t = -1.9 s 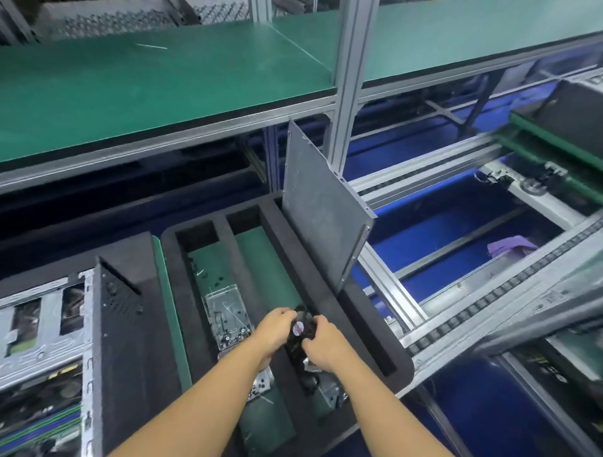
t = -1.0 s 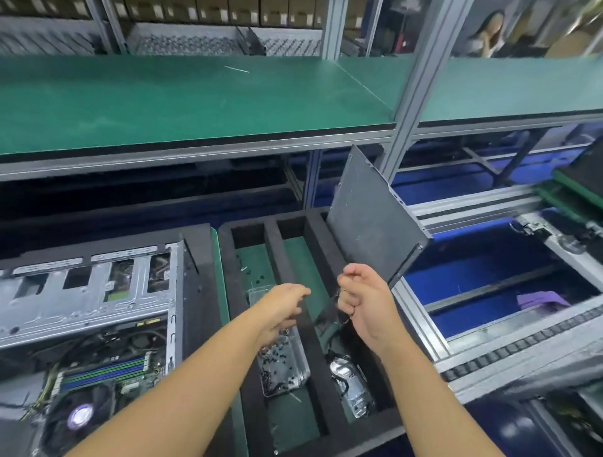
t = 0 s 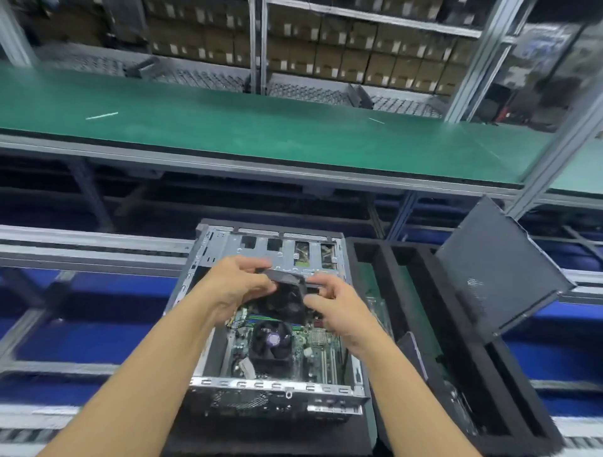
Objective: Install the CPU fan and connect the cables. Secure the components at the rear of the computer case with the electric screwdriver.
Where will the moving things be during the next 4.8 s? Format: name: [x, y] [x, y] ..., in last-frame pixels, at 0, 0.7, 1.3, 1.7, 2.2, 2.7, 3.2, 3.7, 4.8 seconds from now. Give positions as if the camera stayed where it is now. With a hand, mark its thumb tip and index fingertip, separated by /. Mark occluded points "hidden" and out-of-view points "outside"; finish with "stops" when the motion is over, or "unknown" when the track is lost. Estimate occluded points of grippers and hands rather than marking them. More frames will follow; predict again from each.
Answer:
black square cooling fan: [285, 295] [262, 344] [258, 371] hidden hidden hidden hidden hidden hidden
left hand: [270, 290]/[273, 268] [254, 342]/[250, 327] [242, 378]/[240, 364] [229, 374]/[233, 371] [241, 348]/[252, 348] [235, 295]/[263, 298] [104, 455]/[121, 443] outside outside/[91, 454]
right hand: [306, 298]/[305, 282] [278, 348]/[279, 332] [285, 367]/[300, 377] [267, 368]/[261, 374] [270, 350]/[259, 362] [239, 326]/[240, 298] [157, 446]/[121, 433] outside outside

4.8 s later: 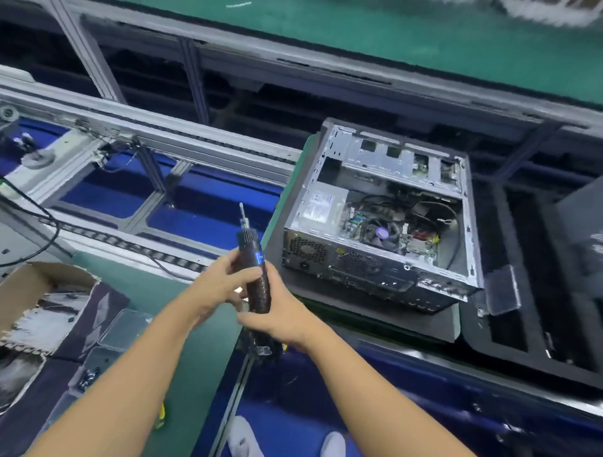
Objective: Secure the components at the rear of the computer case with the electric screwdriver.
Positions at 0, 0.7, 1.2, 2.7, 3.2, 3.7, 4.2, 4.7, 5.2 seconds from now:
black electric screwdriver: [256, 285] [547, 292] [567, 288] [538, 305] [536, 308] [536, 308] [528, 307] stops
left hand: [263, 275]/[262, 262] [523, 247]/[539, 254] [528, 256]/[538, 260] [462, 293]/[465, 291] [479, 302]/[478, 298] [499, 253]/[503, 251] [515, 251]/[523, 252] [514, 252]/[525, 251] [516, 250]/[529, 252]
right hand: [240, 315]/[244, 261] [538, 297]/[538, 266] [552, 288]/[580, 259] [524, 305]/[549, 281] [523, 305]/[542, 281] [521, 303]/[548, 282] [518, 303]/[530, 279] stops

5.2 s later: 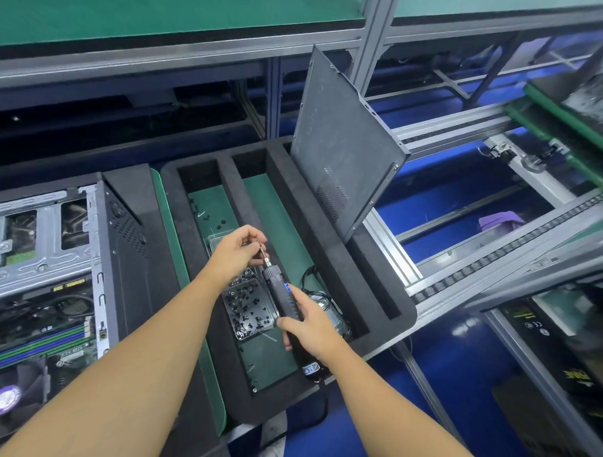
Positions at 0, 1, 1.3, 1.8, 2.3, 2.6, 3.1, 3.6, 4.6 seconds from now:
black electric screwdriver: [289, 315] [286, 308] [250, 301] [55, 398] outside outside outside outside outside
left hand: [255, 246]/[264, 243] [264, 239]/[269, 242] [230, 205]/[240, 214] outside/[21, 331] outside outside outside outside outside
right hand: [276, 320]/[278, 282] [269, 317]/[274, 277] [225, 328]/[240, 251] outside/[57, 311] outside outside outside outside outside

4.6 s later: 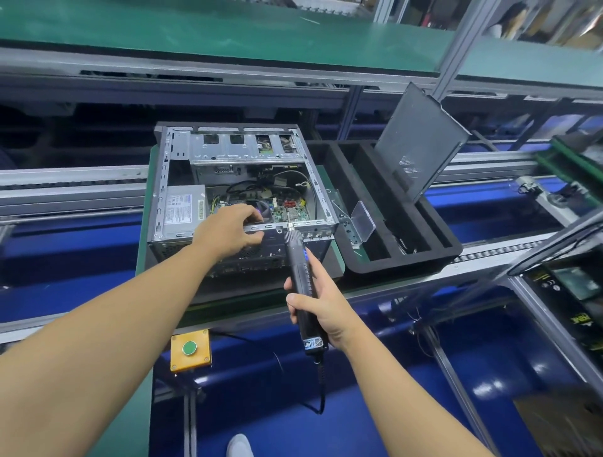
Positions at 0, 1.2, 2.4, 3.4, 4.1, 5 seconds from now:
black electric screwdriver: [303, 287] [290, 318] [285, 312] [277, 306] [316, 302] [399, 225]
left hand: [261, 234]/[261, 223] [258, 237]/[258, 224] [256, 238]/[258, 224] [256, 238]/[258, 224] [264, 235]/[264, 221] [367, 187]/[362, 198]
right hand: [285, 299]/[298, 249] [271, 331]/[283, 276] [266, 325]/[278, 269] [256, 317]/[266, 266] [295, 308]/[298, 264] [384, 228]/[394, 206]

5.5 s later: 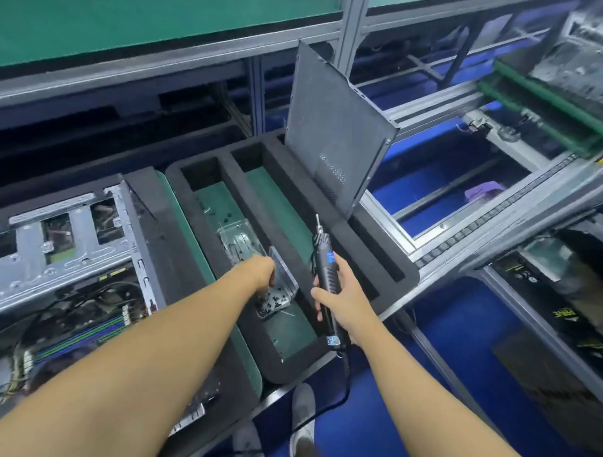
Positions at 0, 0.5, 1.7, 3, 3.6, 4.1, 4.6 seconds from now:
black electric screwdriver: [329, 285] [324, 283] [323, 284] [266, 297] outside outside outside
left hand: [261, 288]/[270, 286] [267, 295]/[268, 292] [267, 300]/[269, 291] [210, 201]/[219, 205] [100, 313]/[132, 321] [23, 404]/[82, 406] [64, 446]/[94, 448]
right hand: [309, 293]/[323, 251] [309, 289]/[314, 255] [308, 290]/[312, 253] [244, 315]/[238, 254] outside/[159, 379] outside outside

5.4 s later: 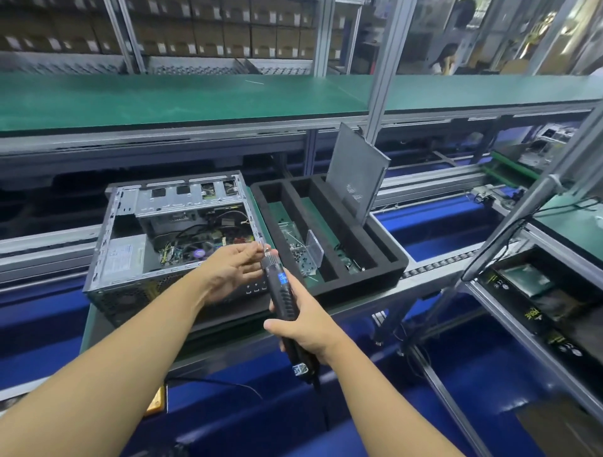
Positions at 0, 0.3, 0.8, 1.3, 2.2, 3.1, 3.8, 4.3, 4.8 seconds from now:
black electric screwdriver: [286, 311] [266, 328] [234, 360] [226, 369] [207, 370] [227, 371] [222, 367] [223, 365] [230, 358]
left hand: [258, 243]/[269, 250] [191, 282]/[180, 249] [175, 295]/[169, 274] [161, 290]/[156, 276] [156, 284]/[154, 272] [188, 288]/[197, 257] [177, 290]/[200, 265] [204, 268]/[205, 271] [201, 273]/[197, 280]
right hand: [264, 325]/[275, 268] [241, 342]/[261, 286] [212, 375]/[230, 319] [203, 385]/[218, 327] [185, 388]/[198, 330] [204, 384]/[225, 331] [201, 379]/[220, 327] [202, 378]/[220, 325] [209, 370]/[224, 319]

